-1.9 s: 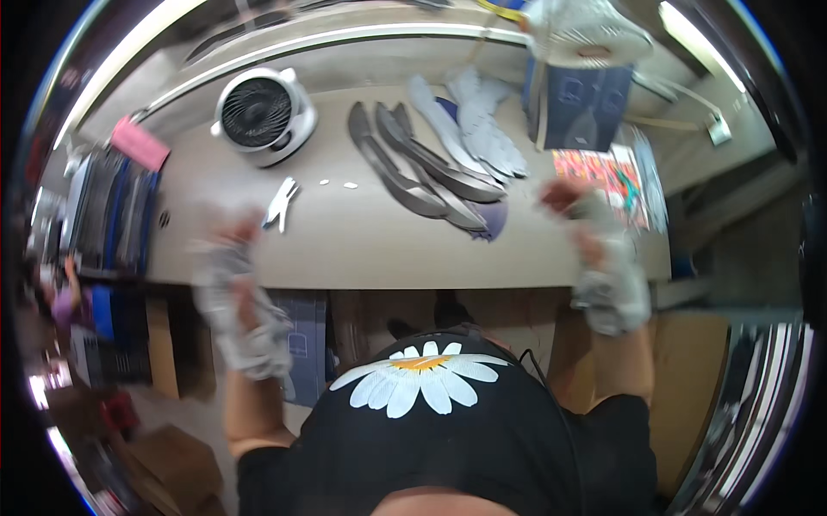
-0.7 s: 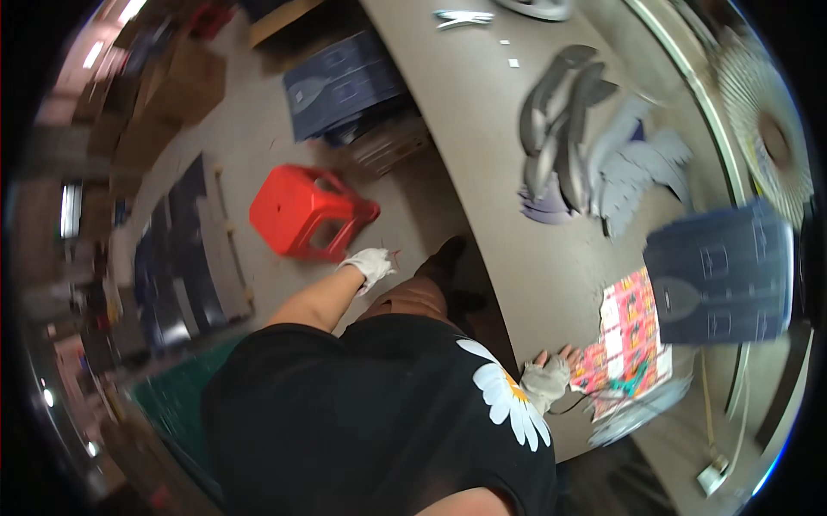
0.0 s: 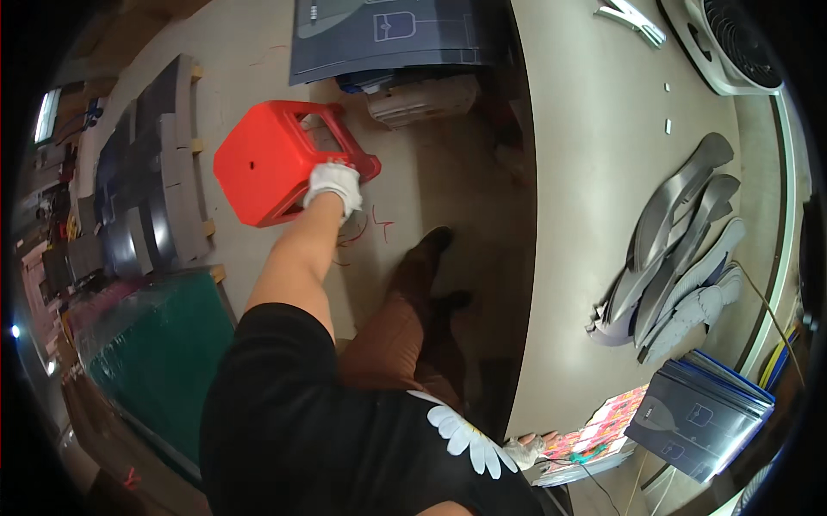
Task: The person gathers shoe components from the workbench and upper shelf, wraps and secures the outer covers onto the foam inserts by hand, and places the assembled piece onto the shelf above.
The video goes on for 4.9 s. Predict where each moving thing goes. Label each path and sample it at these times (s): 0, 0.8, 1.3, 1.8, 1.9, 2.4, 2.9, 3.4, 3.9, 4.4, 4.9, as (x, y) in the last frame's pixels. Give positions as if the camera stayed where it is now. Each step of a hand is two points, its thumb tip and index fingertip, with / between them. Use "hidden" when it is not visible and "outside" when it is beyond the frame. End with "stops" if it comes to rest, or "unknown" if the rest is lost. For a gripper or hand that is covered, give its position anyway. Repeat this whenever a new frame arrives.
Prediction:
red plastic stool: (287, 161) (316, 233) (377, 308) (397, 318) (401, 315) hidden hidden hidden hidden hidden hidden
large stack of light grey wing-shaped cutouts: (698, 316) (698, 316) (698, 316) (698, 316) (698, 316) (698, 316) (698, 316) (698, 316) (698, 316) (684, 295) (676, 317)
left hand: (351, 196)/(345, 173) (339, 285)/(333, 284) (415, 332)/(413, 327) (427, 300)/(411, 288) (428, 302)/(414, 289) (431, 263)/(425, 251) (460, 235)/(458, 227) (499, 136)/(498, 116) (654, 303)/(693, 286) (697, 297)/(732, 268) (690, 308)/(713, 283)
right hand: (529, 430)/(554, 432) (527, 425)/(553, 425) (512, 414)/(546, 409) (501, 413)/(530, 402) (497, 410)/(528, 398) (495, 401)/(526, 398) (522, 413)/(548, 418) (527, 409)/(550, 416) (531, 411)/(552, 415) (519, 415)/(541, 418) (521, 420)/(544, 423)

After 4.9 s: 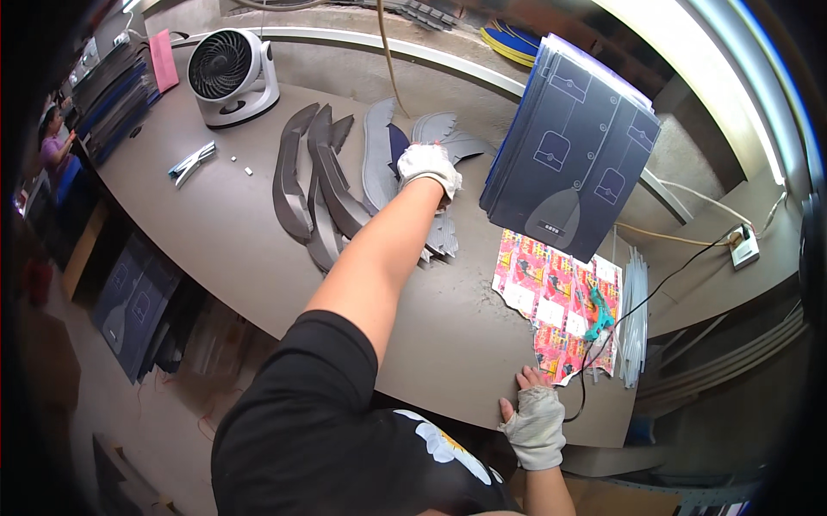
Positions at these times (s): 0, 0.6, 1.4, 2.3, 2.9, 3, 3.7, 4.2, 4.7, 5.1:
large stack of light grey wing-shaped cutouts: (439, 193) (435, 194) (450, 165) (425, 197) (410, 227) stops
small stack of light grey wing-shaped cutouts: (377, 155) (377, 155) (377, 155) (377, 155) (366, 174) (334, 165) (359, 176) (349, 177) (339, 187) (364, 179)
left hand: (448, 175)/(433, 143) (426, 139)/(408, 138) (448, 187)/(424, 160) (421, 210)/(404, 188) (366, 176)/(356, 171) (331, 164)/(324, 167) (358, 175)/(346, 168) (351, 159)/(335, 141) (339, 169)/(333, 169) (348, 169)/(341, 166)

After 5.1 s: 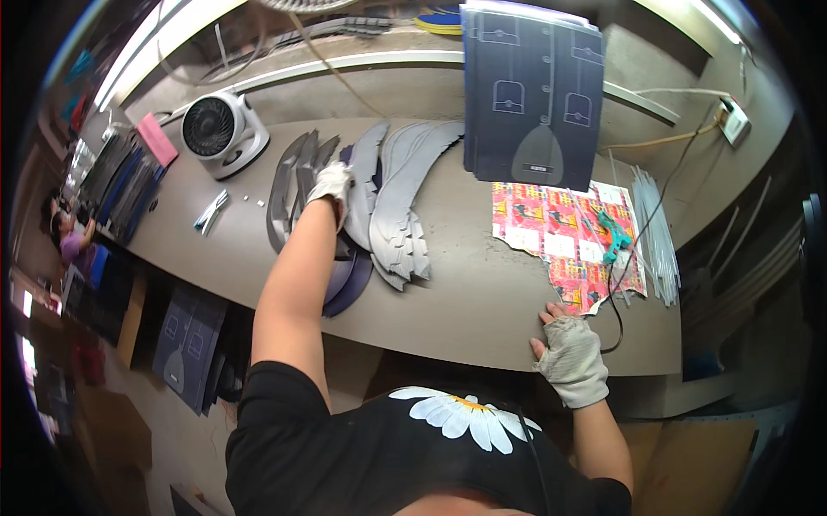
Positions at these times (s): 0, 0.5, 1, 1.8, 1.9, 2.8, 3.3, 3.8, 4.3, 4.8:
small stack of light grey wing-shaped cutouts: (363, 181) (392, 148) (396, 191) (385, 191) (389, 188) (388, 190) (394, 186) (446, 104) stops
left hand: (347, 176)/(340, 176) (369, 134)/(380, 112) (414, 188)/(396, 165) (407, 193)/(396, 178) (409, 192)/(398, 175) (411, 191)/(401, 182) (416, 196)/(400, 175) (424, 180)/(396, 148) (436, 61)/(435, 29) (444, 27)/(439, 28)
right hand: (535, 343)/(544, 315) (529, 345)/(540, 317) (535, 343)/(544, 314) (536, 341)/(547, 312) (537, 342)/(547, 314) (540, 340)/(550, 311) (541, 340)/(550, 312) (492, 265)/(502, 239) (460, 248)/(469, 227) (455, 259)/(461, 236)

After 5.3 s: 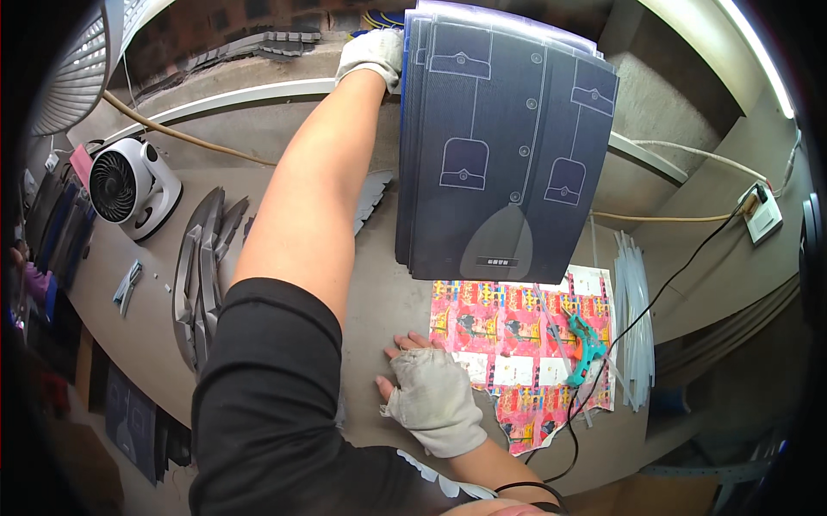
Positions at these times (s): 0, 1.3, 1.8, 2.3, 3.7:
stack of blue curved cutouts with yellow edges: (385, 26) (368, 57) (368, 58) (368, 59) (374, 41)
left hand: (400, 46)/(396, 49) (422, 46)/(433, 33) (425, 39)/(435, 30) (415, 28)/(415, 24) (400, 32)/(412, 21)
right hand: (383, 382)/(392, 351) (371, 392)/(375, 365) stops

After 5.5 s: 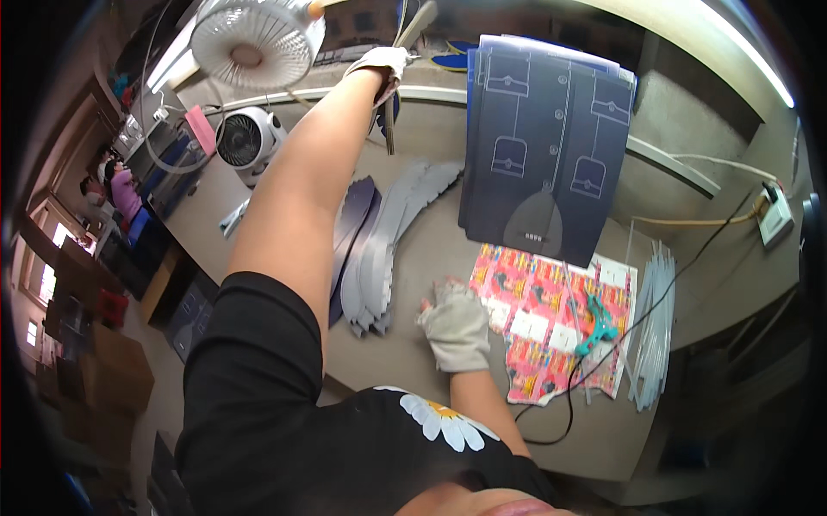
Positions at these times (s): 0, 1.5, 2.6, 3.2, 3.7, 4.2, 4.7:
stack of blue curved cutouts with yellow edges: (392, 84) (359, 279) (345, 290) (340, 298) stops
long blue notched cutout with yellow edge: hidden hidden (412, 364) (411, 378) (414, 377) (424, 373) (440, 386)
left hand: (398, 57)/(394, 71) (360, 292)/(367, 260) (339, 330)/(352, 306) (356, 336)/(342, 287) (358, 348)/(356, 306) (365, 357)/(376, 336) (401, 385)/(412, 376)
right hand: (423, 306)/(439, 287) (449, 296)/(476, 266) (443, 388)/(455, 374) (446, 390)/(452, 367) (454, 392)/(468, 376) (456, 394)/(463, 387) (484, 401)/(489, 388)

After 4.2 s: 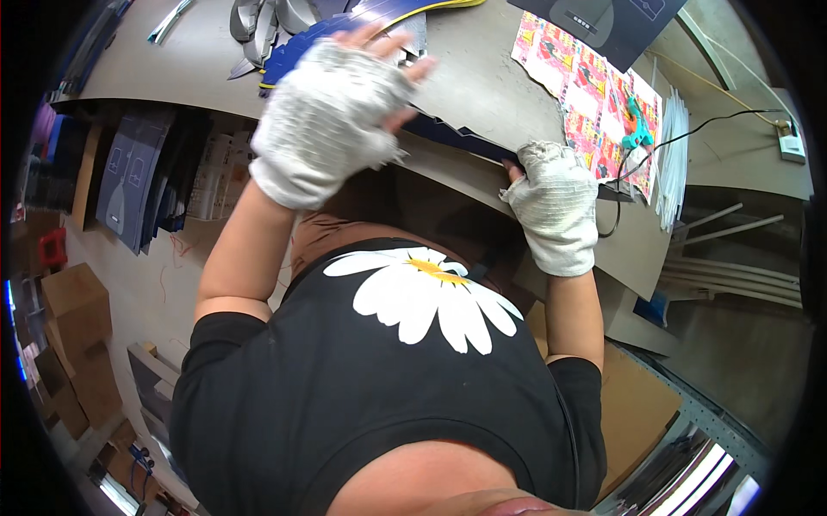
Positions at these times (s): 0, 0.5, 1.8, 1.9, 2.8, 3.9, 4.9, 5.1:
long blue notched cutout with yellow edge: (465, 139) (496, 153) (508, 144) (506, 142) (497, 171) (490, 168) (498, 136) (490, 131)
left hand: (396, 109)/(433, 67) (443, 153)/(463, 137) (455, 123)/(465, 115) (451, 121)/(463, 113) (443, 179)/(464, 162) (437, 189)/(461, 173) (466, 108)/(479, 102) (467, 116)/(477, 111)
right hand: (509, 168)/(523, 158) (544, 180)/(554, 163) (557, 170)/(564, 151) (552, 171)/(558, 156) (526, 194)/(530, 189) (509, 194)/(504, 178) (525, 142)/(525, 133) (519, 141)/(516, 129)

